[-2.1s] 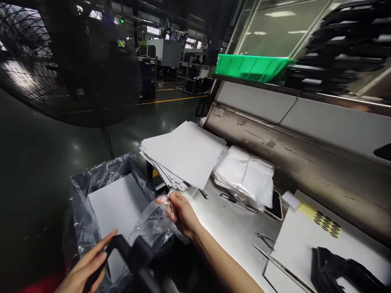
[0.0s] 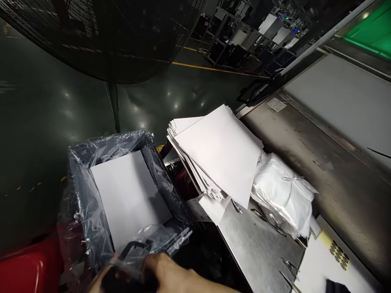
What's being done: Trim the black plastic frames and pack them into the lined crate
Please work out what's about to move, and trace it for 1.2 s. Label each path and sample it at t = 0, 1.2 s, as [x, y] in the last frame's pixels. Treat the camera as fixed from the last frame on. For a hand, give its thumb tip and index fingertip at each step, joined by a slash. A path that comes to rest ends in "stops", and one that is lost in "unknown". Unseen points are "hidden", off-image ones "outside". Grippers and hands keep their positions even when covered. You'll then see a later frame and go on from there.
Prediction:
black plastic frame: [129, 269] [138, 235]
clear plastic bag: [129, 270] [139, 240]
left hand: [121, 251]/[125, 269] [121, 224]/[120, 238]
right hand: [142, 267]/[144, 267] [154, 211]/[153, 210]

